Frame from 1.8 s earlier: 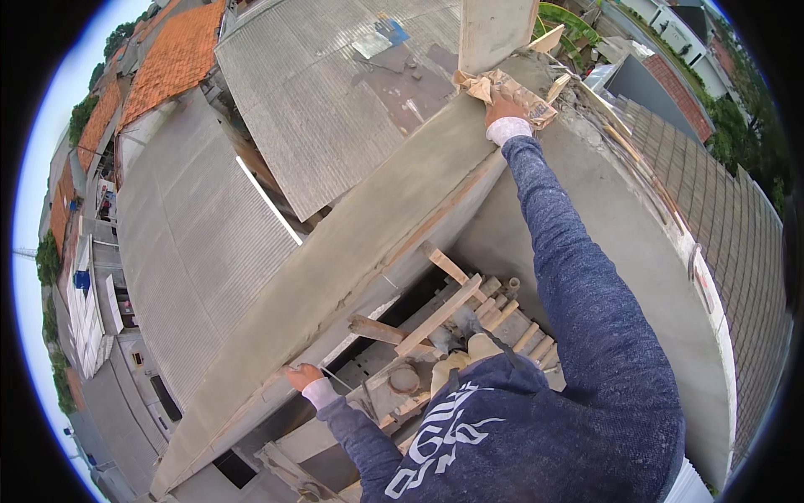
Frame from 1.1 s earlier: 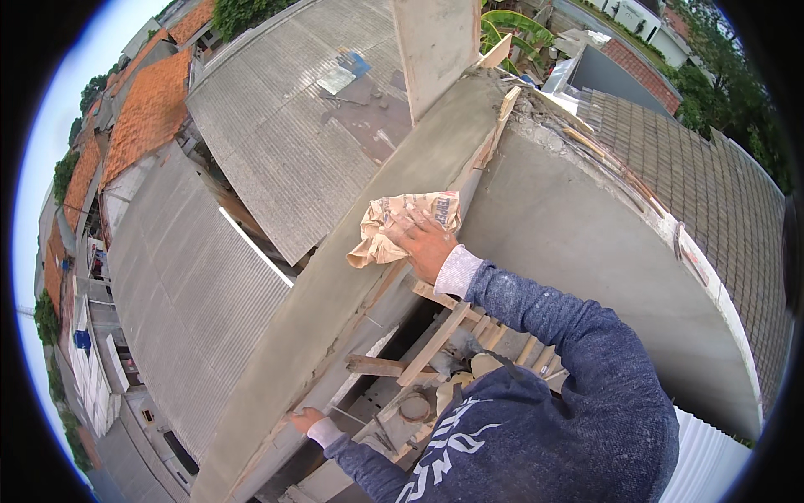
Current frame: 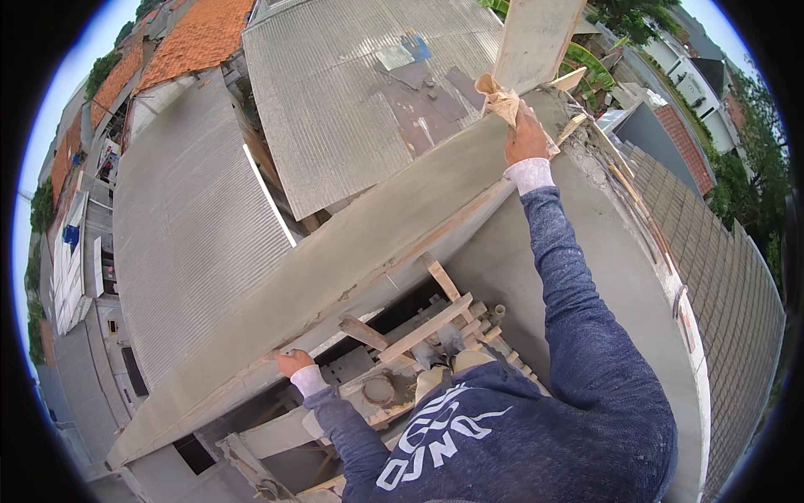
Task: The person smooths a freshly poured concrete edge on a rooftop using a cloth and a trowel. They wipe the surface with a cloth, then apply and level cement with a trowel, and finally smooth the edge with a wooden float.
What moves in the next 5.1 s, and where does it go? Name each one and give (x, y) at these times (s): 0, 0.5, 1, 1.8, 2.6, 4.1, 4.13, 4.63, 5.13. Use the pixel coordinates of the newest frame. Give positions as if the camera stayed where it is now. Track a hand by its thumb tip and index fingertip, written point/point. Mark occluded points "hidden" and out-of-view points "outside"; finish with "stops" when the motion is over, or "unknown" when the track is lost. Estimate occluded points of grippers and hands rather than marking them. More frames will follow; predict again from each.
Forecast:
crumpled brown cement-bag paper: (502, 101) (331, 326) (449, 223) (588, 252) (664, 153) (687, 269) (686, 267) (701, 231) (425, 286)
left hand: (293, 350)/(284, 351) (309, 338)/(290, 340) (278, 335)/(298, 348) (251, 337)/(255, 342) (254, 342)/(258, 347) (238, 344)/(229, 355) (239, 345)/(230, 355) (250, 356)/(246, 365) (271, 335)/(285, 349)
right hand: (511, 131)/(514, 106) (368, 328)/(335, 320) (473, 226)/(460, 207) (591, 250)/(583, 250) (663, 165)/(668, 162) (688, 269)/(691, 275) (689, 268)/(691, 275) (698, 231)/(705, 227) (435, 284)/(429, 275)

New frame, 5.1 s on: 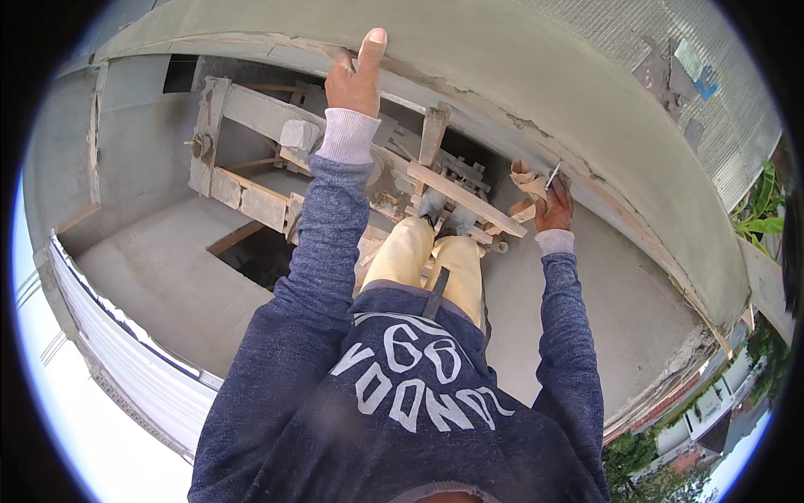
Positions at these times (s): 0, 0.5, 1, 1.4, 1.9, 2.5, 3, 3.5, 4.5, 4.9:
crumpled brown cement-bag paper: (530, 189) (547, 188) hidden hidden hidden (562, 178) (569, 181) (574, 182) (584, 153) (587, 152)
left hand: (377, 34)/(363, 64) (424, 27)/(354, 47) (438, 25)/(359, 37) (455, 31)/(367, 30) (437, 93)/(367, 86) (437, 151)/(427, 152) (450, 166)/(435, 153) (453, 169)/(437, 154) (449, 157)/(430, 142) (453, 158)/(431, 142)
right hand: (538, 200)/(544, 189) (548, 193)/(555, 177) (555, 199)/(566, 183) (560, 195)/(573, 181) (560, 175)/(575, 161) (565, 175)/(582, 162) (574, 175)/(589, 160) (575, 175)/(594, 162) (590, 146)/(603, 132) (596, 156)/(611, 141)

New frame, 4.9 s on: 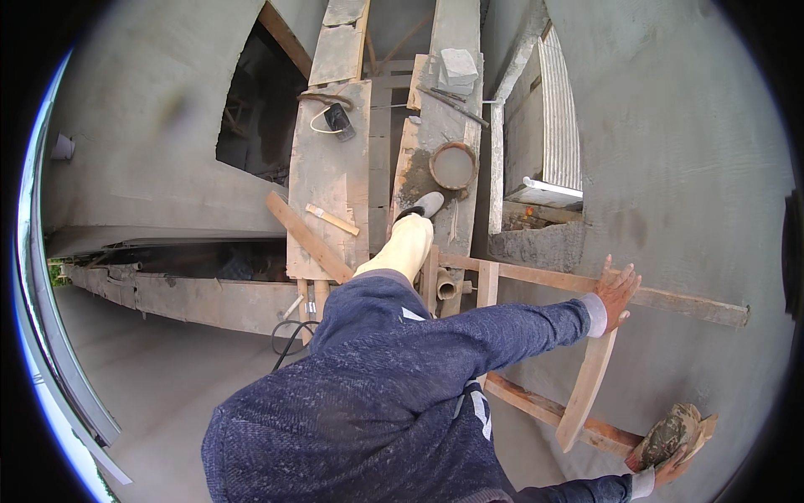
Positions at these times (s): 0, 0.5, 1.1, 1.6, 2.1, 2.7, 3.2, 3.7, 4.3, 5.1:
crumpled brown cement-bag paper: (672, 436) (669, 318) (488, 125) (392, 140) (385, 106) (385, 101) (381, 22) (368, 81) outside outside
left hand: (627, 316)/(637, 278) (615, 286)/(644, 264) (463, 129)/(463, 128) (380, 149)/(370, 152) (379, 118)/(373, 124) (384, 111)/(373, 117) (378, 28)/(375, 32) (372, 87)/(359, 95) outside outside/(390, 2)
right hand: (686, 448)/(692, 446) (679, 349)/(679, 337) (664, 196)/(671, 211) (746, 170)/(768, 192) (737, 197)/(757, 222) (741, 211)/(755, 240) (649, 3)/(669, 9) (656, 13)/(677, 21) outside outside

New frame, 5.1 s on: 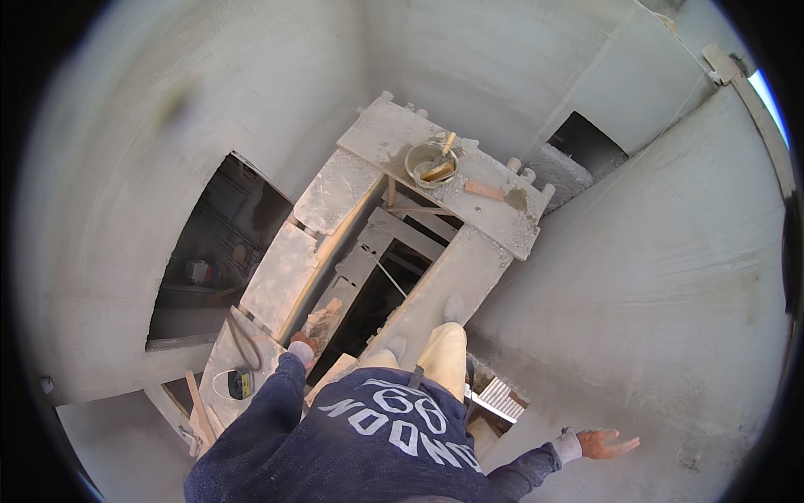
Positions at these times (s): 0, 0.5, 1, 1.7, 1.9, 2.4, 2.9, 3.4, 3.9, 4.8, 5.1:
crumpled brown cement-bag paper: (323, 322) (360, 428) (469, 450) (493, 424) (479, 418) (441, 447) (406, 487) outside outside (255, 498) (255, 498)
mortar bucket with wire handle: (431, 165) (431, 165) (431, 165) (441, 182) (456, 203) (425, 239) (330, 291) (304, 361) (289, 385) (235, 453) (224, 472)
steel trowel with wooden handle: (445, 150) (445, 150) (445, 150) (460, 161) (443, 173) (391, 213) (328, 264) (290, 342) (269, 373) (213, 451) (204, 470)
wooden float: (438, 171) (438, 171) (438, 171) (448, 191) (469, 208) (434, 252) (342, 301) (315, 366) (288, 399) (235, 464) (226, 482)
left hand: (317, 340)/(310, 339) (367, 437)/(363, 439) (485, 453)/(482, 455) (515, 426)/(511, 428) (500, 416)/(497, 420) (459, 434)/(459, 435) (422, 476)/(422, 477) (409, 494)/(413, 497) outside outside outside
right hand: (622, 431)/(639, 437) (506, 214)/(510, 204) (474, 187)/(475, 182) (459, 182)/(460, 177) (466, 191)/(467, 186) (434, 227)/(437, 213) (330, 258)/(334, 263) (291, 347)/(298, 348) (279, 370)/(283, 371) (215, 449)/(221, 447) (203, 470)/(208, 469)

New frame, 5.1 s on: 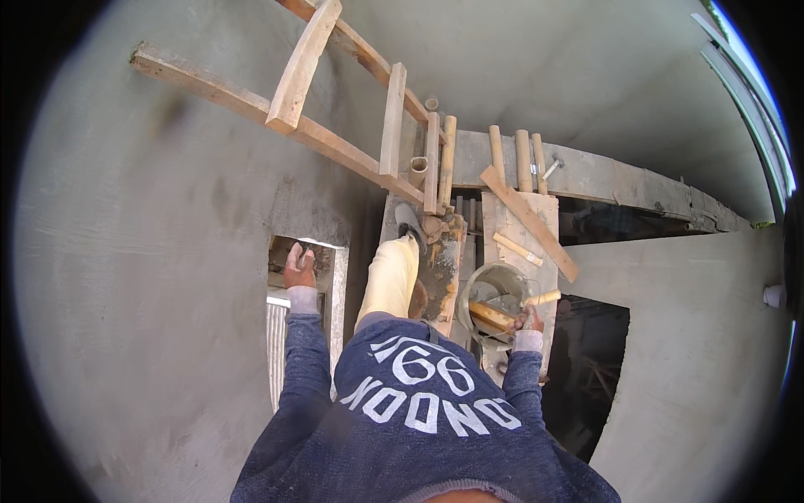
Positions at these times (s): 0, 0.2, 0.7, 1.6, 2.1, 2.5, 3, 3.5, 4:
mortar bucket with wire handle: (499, 303) (502, 264) (472, 54) outside outside outside outside outside (295, 2)
steel trowel with wooden handle: (530, 302) (538, 262) (504, 38) outside outside outside outside outside outside
wooden float: (492, 317) (499, 282) (479, 68) outside outside outside outside outside outside
left hand: (310, 252)/(296, 244) (296, 160)/(266, 173) (270, 126)/(239, 148) (270, 139)/(259, 156) (293, 175)/(289, 196) (293, 156)/(298, 192) (287, 143)/(288, 181) (339, 25)/(285, 70) (319, 17)/(305, 50)
right hand: (531, 304)/(524, 312) (538, 260)/(531, 269) (526, 42)/(517, 55) outside outside outside outside outside outside

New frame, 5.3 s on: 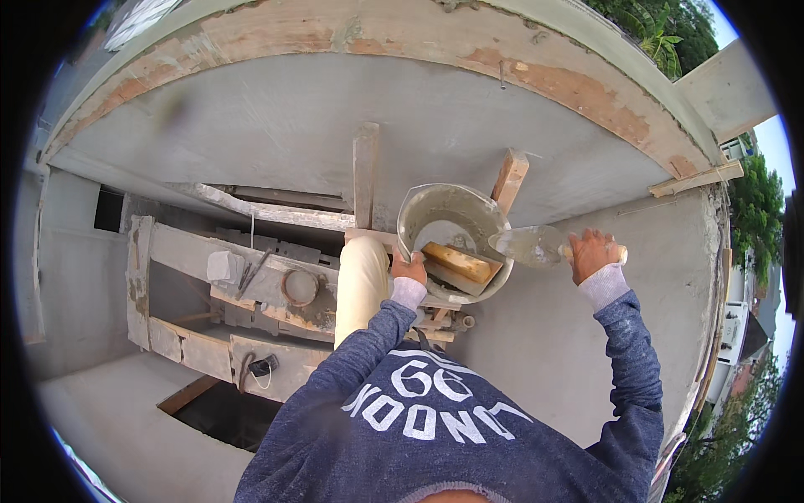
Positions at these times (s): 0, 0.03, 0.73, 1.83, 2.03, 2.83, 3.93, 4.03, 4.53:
mortar bucket with wire handle: (454, 243) (454, 239) (450, 237) (456, 234) (451, 238) (444, 234) (435, 267) (435, 267) (439, 255)
steel trowel with wooden handle: (543, 246) (540, 238) (649, 165) outside (365, 26) (712, 186) (698, 180) stops
wooden float: (460, 268) (458, 263) (455, 260) (462, 262) (456, 261) (451, 258) (440, 284) (440, 285) (445, 273)
left hand: (416, 252)/(400, 238) (415, 251)/(401, 237) (408, 245)/(399, 231) (418, 243)/(406, 236) (416, 241)/(406, 231) (401, 244)/(384, 231) (390, 266)/(384, 260) (391, 268)/(386, 266) (391, 270)/(392, 255)
right hand: (572, 264)/(574, 242) (572, 264)/(574, 242) (619, 208)/(629, 203) (448, 83)/(456, 50) (434, 98)/(440, 68) (670, 207)/(691, 211) (656, 193)/(674, 200) (655, 190)/(673, 198) (657, 183)/(672, 196)

